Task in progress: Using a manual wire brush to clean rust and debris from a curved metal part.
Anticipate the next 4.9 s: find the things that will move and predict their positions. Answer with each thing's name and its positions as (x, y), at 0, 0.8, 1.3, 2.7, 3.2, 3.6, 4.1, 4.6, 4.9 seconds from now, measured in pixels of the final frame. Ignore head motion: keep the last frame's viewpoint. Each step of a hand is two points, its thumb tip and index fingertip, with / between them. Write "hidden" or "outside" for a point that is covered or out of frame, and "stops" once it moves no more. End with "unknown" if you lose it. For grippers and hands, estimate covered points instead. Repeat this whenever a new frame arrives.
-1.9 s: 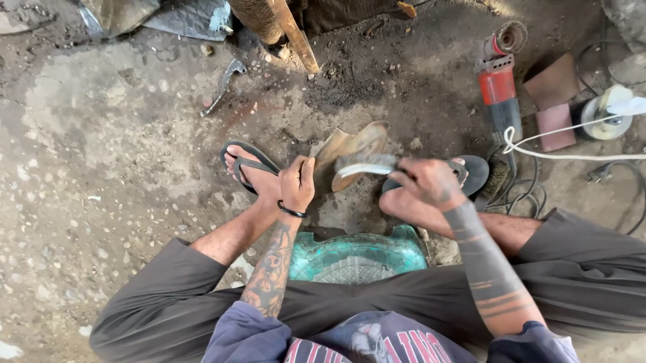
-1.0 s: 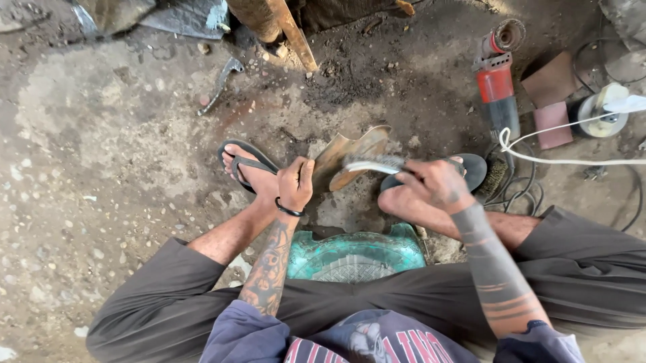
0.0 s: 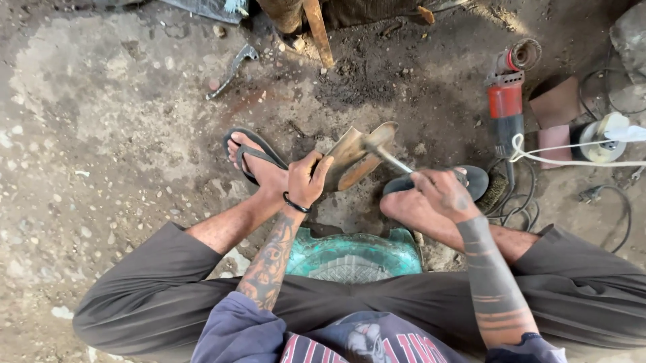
curved rusty metal part: (354, 156) (353, 156) (355, 157) (355, 156) (352, 156) (352, 157) (354, 153) (368, 162) (365, 157)
wire brush with red handle: (406, 168) (395, 172) (407, 164) (412, 159) (409, 163) (405, 160) (412, 148) (461, 126) (439, 134)
left hand: (328, 155)/(324, 169) (328, 157)/(322, 169) (334, 161)/(324, 170) (337, 162)/(327, 172) (333, 161)/(324, 170) (336, 162)/(324, 173) (332, 162)/(321, 173) (345, 167)/(331, 177) (333, 156)/(326, 173)
right hand: (416, 176)/(413, 186) (407, 179)/(411, 192) (421, 176)/(427, 192) (423, 165)/(428, 186) (421, 171)/(429, 191) (414, 168)/(425, 188) (415, 163)/(425, 181) (463, 136)/(444, 153) (428, 143)/(420, 150)

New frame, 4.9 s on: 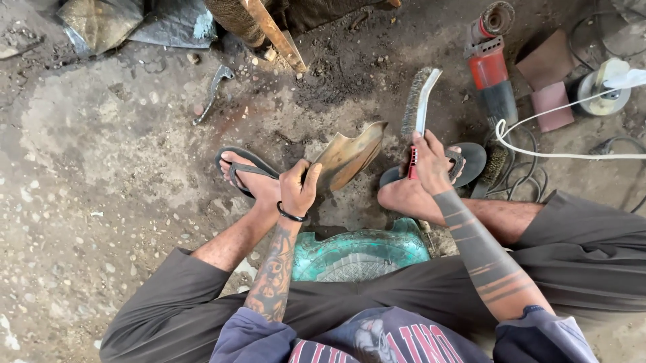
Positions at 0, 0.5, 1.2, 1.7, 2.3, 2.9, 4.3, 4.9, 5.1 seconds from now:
curved rusty metal part: (346, 158) (352, 160) (357, 157) (350, 160) (346, 160) (347, 157) (369, 155) (368, 156) (362, 156)
wire brush with red handle: (419, 121) (393, 127) (398, 124) (381, 140) (366, 152) (378, 137) (403, 137) (401, 143) (395, 144)
left hand: (315, 163)/(311, 180) (329, 164)/(322, 179) (342, 168)/(334, 183) (333, 166)/(326, 180) (330, 164)/(324, 181) (332, 163)/(325, 180) (353, 173)/(361, 167) (350, 175)/(355, 176) (343, 172)/(349, 176)
right hand: (410, 132)/(404, 140) (387, 155)/(384, 157) (388, 140)/(386, 142) (373, 153)/(382, 159) (361, 173)/(374, 176) (373, 158)/(391, 169) (392, 147)/(392, 137) (381, 151)/(385, 140) (379, 159)/(379, 148)

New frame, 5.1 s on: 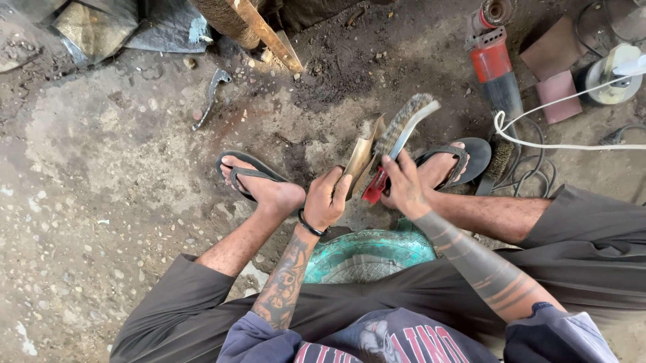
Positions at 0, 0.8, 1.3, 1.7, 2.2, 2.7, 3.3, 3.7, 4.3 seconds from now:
curved rusty metal part: (361, 158) (361, 158) (356, 162) (354, 163) (356, 163) (355, 162) (353, 160) (350, 158) (340, 156)
wire brush with red handle: (396, 144) (389, 160) (391, 150) (387, 153) (396, 134) (395, 133) (431, 118) (409, 121) (411, 140)
left hand: (342, 175)/(349, 178) (344, 176)/(347, 182) (339, 175)/(339, 186) (337, 175)/(334, 191) (342, 176)/(334, 193) (337, 172)/(332, 190) (329, 168)/(327, 185) (321, 163)/(327, 176) (304, 160)/(318, 168)
right hand: (379, 160)/(379, 148) (372, 168)/(370, 174) (370, 160)/(369, 151) (370, 168)/(369, 164) (382, 138)/(379, 146) (384, 139)/(383, 149) (420, 117)/(433, 116) (400, 131)/(399, 143) (422, 153)/(425, 159)

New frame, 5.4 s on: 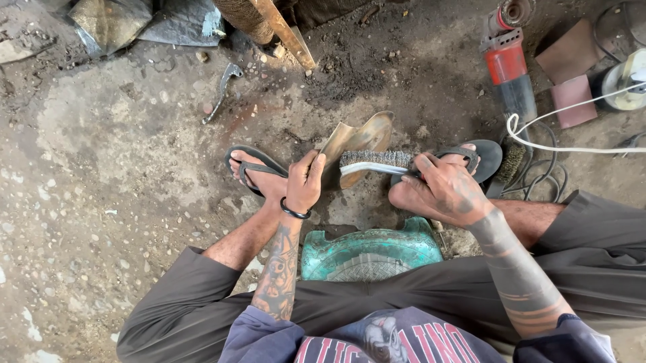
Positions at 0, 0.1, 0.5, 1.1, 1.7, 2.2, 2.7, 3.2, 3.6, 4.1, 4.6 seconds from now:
wire brush with red handle: (396, 168) (396, 168) (411, 151) (409, 150) (403, 155) (395, 163) (413, 144) (404, 158) (411, 144) (406, 154) (418, 134)
right hand: (410, 183)/(423, 176) (410, 183)/(423, 177) (422, 167)/(435, 164) (416, 165)/(429, 166) (414, 164)/(425, 166) (409, 174)/(420, 173) (427, 158)/(439, 156) (418, 169)/(432, 166) (426, 157)/(440, 156) (417, 163)/(429, 163) (426, 145)/(440, 149)

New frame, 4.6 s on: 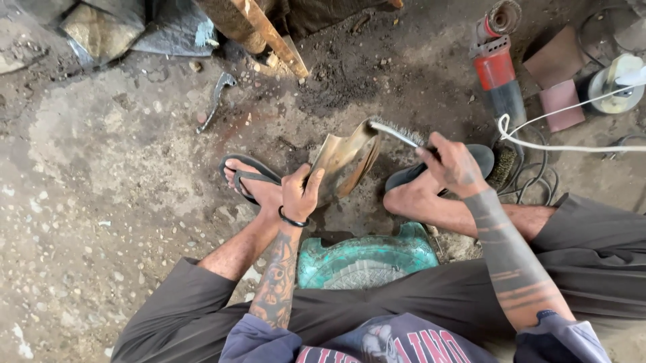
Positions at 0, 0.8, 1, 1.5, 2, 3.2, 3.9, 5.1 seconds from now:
wire brush with red handle: (412, 141) (406, 143) (403, 149) (413, 141) (410, 146) (415, 143) (406, 148) (438, 123)
right hand: (420, 152)/(434, 156) (414, 149)/(425, 157) (411, 156)/(422, 161) (420, 149)/(431, 155) (416, 155)/(431, 157) (421, 151)/(435, 154) (414, 155)/(427, 161) (443, 137)/(455, 141)

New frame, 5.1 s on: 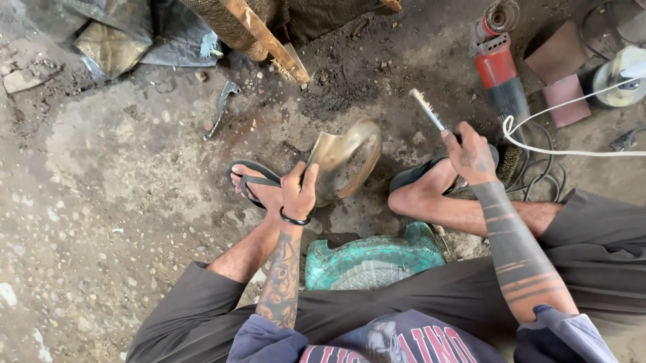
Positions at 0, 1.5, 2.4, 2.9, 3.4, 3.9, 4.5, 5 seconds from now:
wire brush with red handle: (438, 123) (421, 129) (400, 144) (404, 161) (401, 163) (406, 155) (398, 157) (384, 173)
left hand: (309, 163)/(309, 184) (290, 164)/(294, 159) (296, 169)/(301, 172) (303, 169)/(308, 174) (304, 170)/(309, 174) (310, 170)/(314, 172) (309, 167)/(314, 166) (312, 166)/(314, 158)
right hand: (443, 136)/(455, 140) (426, 138)/(425, 149) (423, 146)/(412, 150) (420, 164)/(417, 156) (416, 167)/(413, 167) (419, 164)/(423, 167) (407, 178)/(409, 164) (394, 181)/(401, 189)

